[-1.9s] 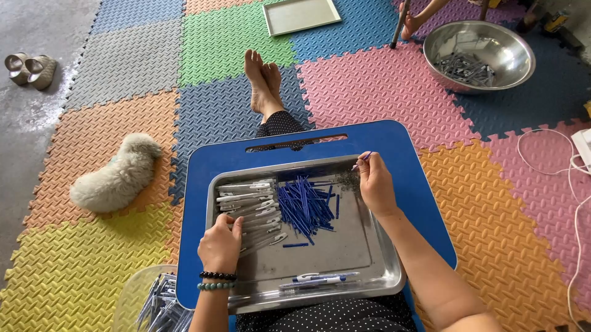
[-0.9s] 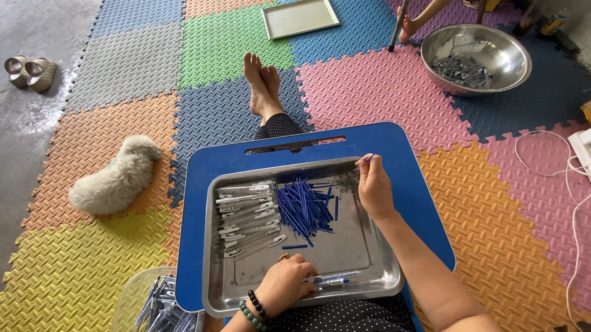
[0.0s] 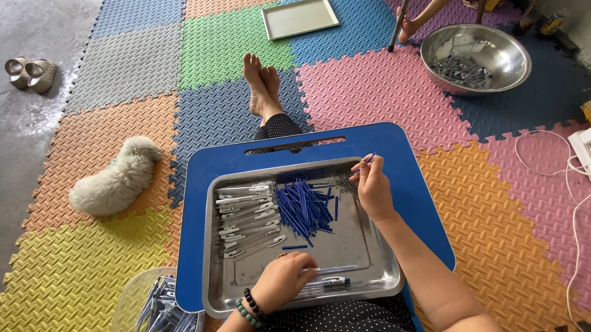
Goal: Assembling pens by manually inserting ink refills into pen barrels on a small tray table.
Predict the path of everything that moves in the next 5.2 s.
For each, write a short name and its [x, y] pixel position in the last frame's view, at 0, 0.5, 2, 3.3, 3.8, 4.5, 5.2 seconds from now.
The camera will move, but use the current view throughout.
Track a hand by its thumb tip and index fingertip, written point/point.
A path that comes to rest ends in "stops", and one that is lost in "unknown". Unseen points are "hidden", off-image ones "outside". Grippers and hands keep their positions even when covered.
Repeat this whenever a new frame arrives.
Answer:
thin blue ink refill: [364, 162] [363, 160] [314, 200] [311, 217] [310, 219] [313, 215] [317, 210]
clear pen with white clip: [325, 269] [312, 242] [292, 225] [293, 229] [293, 229] [294, 230] [292, 223]
left hand: [314, 274]/[311, 271] [304, 236]/[306, 227] [290, 226]/[287, 203] [291, 227]/[288, 207] [291, 228]/[288, 208] [293, 230]/[294, 211] [290, 225]/[287, 204]
right hand: [361, 164]/[362, 164] [357, 164]/[355, 164] [294, 213]/[298, 207] [291, 224]/[294, 221] [292, 225]/[294, 222] [294, 226]/[294, 222] [292, 219]/[297, 215]

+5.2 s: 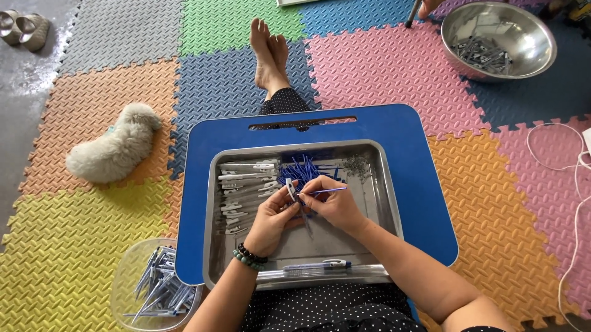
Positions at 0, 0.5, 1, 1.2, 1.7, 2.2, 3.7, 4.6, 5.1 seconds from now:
thin blue ink refill: [325, 191] [322, 194] [318, 208] [333, 187] [332, 177] [331, 169] [315, 185] [363, 149] [365, 145]
clear pen with white clip: [298, 203] [299, 204] [298, 202] [297, 202] [310, 216] [311, 231] [291, 216] [259, 223] [256, 225]
left hand: [295, 204]/[293, 183] [298, 203]/[294, 181] [296, 202]/[291, 182] [297, 202]/[292, 181] [310, 216]/[309, 195] [311, 230]/[316, 208] [293, 203]/[302, 201] [264, 212]/[270, 208] [312, 267]/[314, 262]
right hand: [299, 198]/[305, 195] [298, 201]/[302, 198] [301, 200]/[302, 201] [307, 185]/[312, 183] [307, 181]/[312, 190] [341, 152]/[331, 154] [315, 181]/[312, 188] [354, 154]/[357, 155] [359, 153]/[360, 154]

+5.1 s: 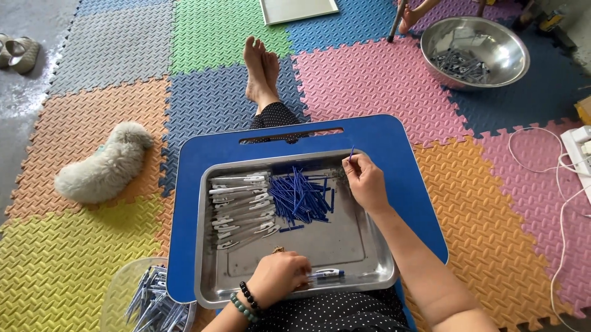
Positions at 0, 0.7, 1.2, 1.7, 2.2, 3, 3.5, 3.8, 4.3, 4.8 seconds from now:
thin blue ink refill: [351, 155] [349, 156] [348, 157] [347, 158] [347, 158] [309, 190] [313, 196] [311, 198] [309, 185] [318, 186]
clear pen with white clip: [314, 275] [310, 230] [295, 222] [292, 225] [293, 225] [290, 215] [291, 216] [291, 216] [291, 216] [303, 228]
left hand: [305, 278]/[307, 274] [308, 236]/[314, 211] [294, 221]/[298, 208] [289, 222]/[296, 207] [290, 221]/[296, 205] [288, 212]/[288, 196] [290, 214]/[288, 199] [291, 213]/[288, 201] [290, 213]/[288, 200] [304, 226]/[305, 211]
right hand: [345, 163]/[347, 164] [343, 166]/[345, 166] [342, 166]/[344, 167] [342, 166]/[343, 167] [342, 165]/[344, 167] [296, 198]/[298, 196] [291, 207]/[296, 203] [291, 208]/[294, 205] [295, 201]/[298, 174] [298, 192]/[303, 200]

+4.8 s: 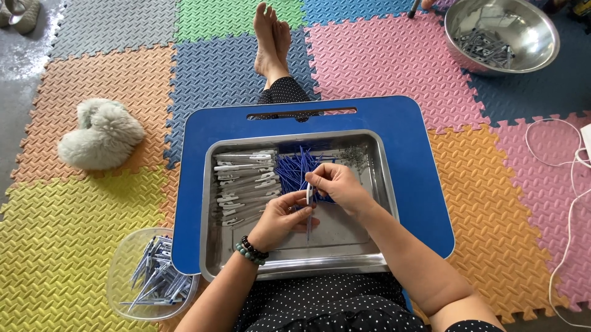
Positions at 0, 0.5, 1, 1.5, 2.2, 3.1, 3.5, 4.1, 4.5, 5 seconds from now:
thin blue ink refill: [327, 168] [335, 169] [323, 173] [312, 176] [363, 146] [374, 139] [365, 137] stops
clear pen with white clip: [309, 210] [307, 221] [296, 208] [290, 218] [256, 218] [249, 214] stops
bunch of blue and white pens: [161, 272] [161, 272] [161, 272] [161, 272] [161, 272] [161, 272] [149, 252] [155, 249] stops
left hand: [310, 208]/[311, 193] [308, 218]/[313, 203] [296, 197]/[300, 205] [291, 206]/[294, 216] [251, 221]/[251, 218] [136, 269]/[138, 257] [186, 266]/[146, 248] [180, 261]/[153, 247] [192, 250]/[164, 257] [172, 248]/[155, 250]
right hand: [306, 173]/[311, 181] [343, 146]/[335, 152] [308, 173]/[302, 187] [324, 160]/[311, 165] [356, 146]/[354, 148] [365, 139]/[365, 142] [355, 135]/[356, 138] [358, 139]/[358, 144] stops

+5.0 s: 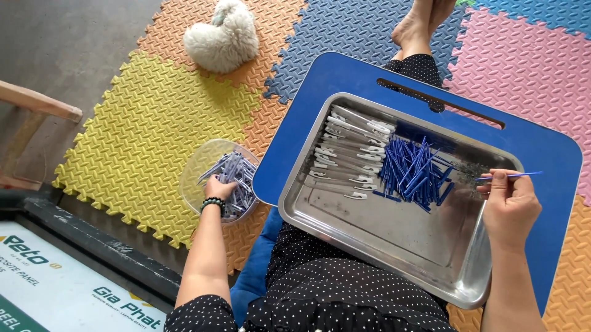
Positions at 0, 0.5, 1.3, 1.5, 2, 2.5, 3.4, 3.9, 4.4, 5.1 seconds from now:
thin blue ink refill: [510, 176] [507, 176] [514, 190] [509, 191] [521, 189] [495, 178] [460, 189] [458, 195] [443, 209] [460, 197]
bunch of blue and white pens: [229, 180] [192, 167] [506, 278] [581, 326] stops
clear pen with white clip: hidden hidden hidden hidden [362, 220] [384, 190] [412, 196] [413, 197] [414, 197] [415, 217]
left hand: [237, 183]/[222, 178] [198, 163]/[192, 158] [397, 277]/[425, 228] [394, 231]/[412, 213] [342, 238]/[339, 224] [400, 177]/[399, 168] [406, 192]/[411, 168] [411, 194]/[412, 170] [410, 194]/[409, 169] [416, 215]/[423, 192]
right hand: [497, 171]/[494, 175] [494, 176]/[490, 175] [508, 187]/[499, 189] [504, 188]/[493, 190] [515, 187]/[503, 186] [493, 173]/[489, 173] [433, 189]/[438, 188] [426, 191]/[435, 191] [422, 196]/[428, 194] [449, 180]/[447, 190]

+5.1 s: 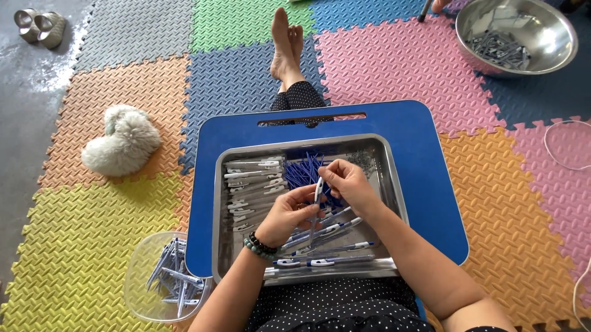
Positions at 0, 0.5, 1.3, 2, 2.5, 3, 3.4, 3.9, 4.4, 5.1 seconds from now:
thin blue ink refill: [338, 176] [346, 165] [320, 166] [368, 140] [380, 141] [385, 138] [383, 141] [331, 157] [332, 168] [328, 178]
clear pen with white clip: [316, 207] [316, 216] [311, 217] [262, 189] [263, 199] hidden hidden hidden hidden hidden
clear pen with white clip: hidden hidden hidden [336, 215] [336, 215] [339, 213] [337, 205] [300, 195] [306, 196] [306, 196]
left hand: [317, 206]/[317, 184] [319, 218]/[324, 197] [313, 213]/[313, 182] [263, 192]/[265, 182] [274, 204]/[276, 196] [352, 213]/[349, 210] [350, 210]/[351, 203] [299, 194]/[296, 175] [305, 196]/[300, 175] [306, 195]/[298, 174]
right hand: [321, 167]/[326, 175] [365, 142]/[354, 143] [316, 176]/[311, 178] [355, 144]/[357, 145] [373, 141]/[373, 146] [378, 140]/[375, 145] [373, 144]/[375, 144] [315, 172]/[318, 167] [312, 179]/[316, 175] [307, 187]/[312, 183]

